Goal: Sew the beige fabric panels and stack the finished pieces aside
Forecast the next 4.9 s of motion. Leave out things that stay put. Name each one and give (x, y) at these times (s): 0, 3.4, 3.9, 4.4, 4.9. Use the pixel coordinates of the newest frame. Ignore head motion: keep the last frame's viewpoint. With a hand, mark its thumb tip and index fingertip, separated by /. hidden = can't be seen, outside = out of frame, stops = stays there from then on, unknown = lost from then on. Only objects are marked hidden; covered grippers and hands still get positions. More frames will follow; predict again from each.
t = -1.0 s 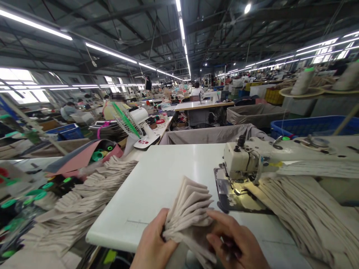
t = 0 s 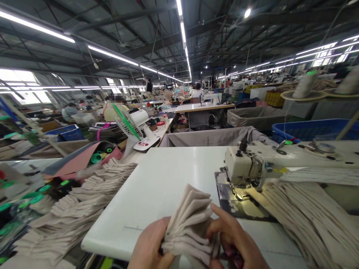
bundle of beige fabric panels: (189, 224) (123, 162) hidden hidden hidden
small stack of beige fabric panels: hidden (192, 214) (177, 190) (154, 168) (154, 168)
left hand: (178, 238)/(180, 230) (137, 158)/(129, 159) (192, 197)/(198, 185) (197, 174)/(200, 170) outside

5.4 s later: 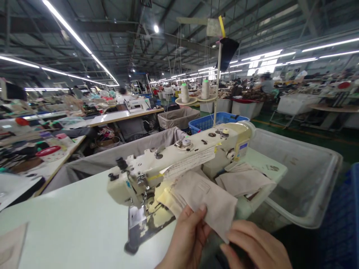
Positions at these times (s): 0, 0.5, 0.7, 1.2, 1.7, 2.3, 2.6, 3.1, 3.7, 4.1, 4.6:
beige fabric panel with patch: (205, 200) (197, 261) outside outside outside outside outside (144, 268) (145, 267) (142, 265) (137, 259)
purple thread snips: (242, 236) (262, 268) outside outside outside outside hidden hidden hidden hidden hidden
left hand: (209, 205)/(207, 194) (168, 263)/(173, 234) outside/(139, 261) outside outside (143, 219)/(138, 227) (141, 216)/(141, 221) (142, 213)/(141, 218) (142, 213)/(140, 218) (138, 217)/(138, 214) outside
right hand: (227, 238)/(228, 238) (232, 258)/(225, 248) (222, 265)/(215, 257) outside/(202, 261) outside outside outside outside outside outside outside

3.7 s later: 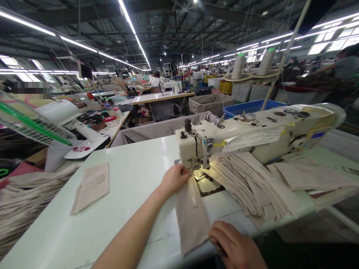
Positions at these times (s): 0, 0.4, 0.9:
beige fabric panel with patch: (192, 214) (191, 212) (188, 206)
left hand: (186, 175)/(185, 179) (185, 177)/(184, 175) (199, 250)/(211, 237)
right hand: (225, 248)/(212, 246) (226, 245)/(208, 240) (229, 248)/(206, 238)

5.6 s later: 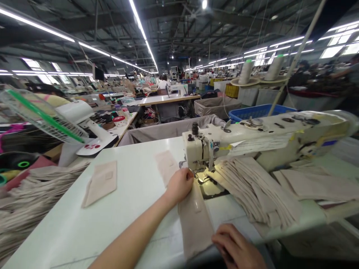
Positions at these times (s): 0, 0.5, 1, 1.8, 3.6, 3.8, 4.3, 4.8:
beige fabric panel with patch: (195, 218) (195, 216) (195, 215) (194, 205) (189, 178) (188, 175) (185, 167) (182, 162)
beige fabric panel with patch: hidden hidden hidden hidden (281, 180) (291, 182) (285, 202) (277, 227)
purple thread snips: hidden hidden hidden hidden (332, 177) outside outside outside
left hand: (189, 179)/(191, 180) (189, 177)/(190, 178) (190, 177)/(191, 177) (201, 250)/(212, 236) (196, 204)/(204, 198) (194, 200)/(202, 196) (193, 190)/(200, 188) (193, 182)/(197, 181)
right hand: (226, 246)/(212, 245) (230, 255)/(211, 244) (232, 258)/(211, 244) (231, 253)/(206, 231) (297, 173)/(300, 175) (320, 180)/(325, 181) unknown

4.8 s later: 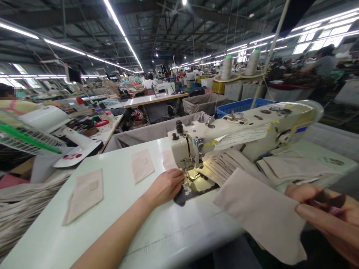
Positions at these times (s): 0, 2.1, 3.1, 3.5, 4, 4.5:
beige fabric panel with patch: (171, 163) (157, 169) stops
beige fabric panel with patch: (261, 213) (197, 224) (211, 228) (207, 227) (221, 230) (221, 229)
purple thread snips: (328, 206) (233, 249) (255, 219) (231, 229) (212, 257) (212, 256)
left hand: (184, 181)/(189, 180) (191, 186)/(187, 187) (185, 203)/(182, 204) (184, 215)/(187, 219) (198, 228)/(199, 224) (196, 229)/(199, 223)
right hand: (292, 200)/(291, 208) (215, 243)/(213, 221) (242, 210)/(238, 216) (228, 232)/(225, 241) (203, 236)/(200, 252) (202, 232)/(198, 252)

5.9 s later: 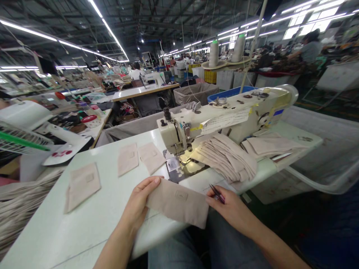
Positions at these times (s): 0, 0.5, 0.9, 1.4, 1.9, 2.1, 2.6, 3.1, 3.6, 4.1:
beige fabric panel with patch: (152, 158) (152, 158) (152, 158) (152, 158) (152, 158) (152, 158) (152, 158) (145, 154) (135, 160) (135, 160)
beige fabric panel with patch: (178, 203) (183, 197) (184, 199) (181, 194) (181, 193) (181, 193) (181, 193) (179, 191) (178, 187) (175, 179)
purple thread snips: (217, 194) (215, 210) hidden hidden hidden hidden hidden hidden hidden hidden
left hand: (162, 179)/(163, 181) (177, 166)/(176, 170) (174, 166)/(175, 169) (174, 163)/(173, 168) (174, 162)/(174, 167) (174, 162)/(174, 167) (174, 162)/(174, 167) (159, 161)/(160, 164) (189, 219)/(195, 206) (186, 209)/(194, 198)
right hand: (207, 199)/(208, 200) (200, 208)/(204, 211) (209, 213)/(201, 215) (212, 211)/(198, 211) (210, 210)/(199, 213) (210, 210)/(199, 213) (211, 212)/(200, 214) (208, 209)/(197, 213) (209, 208)/(193, 203) (205, 199)/(191, 199)

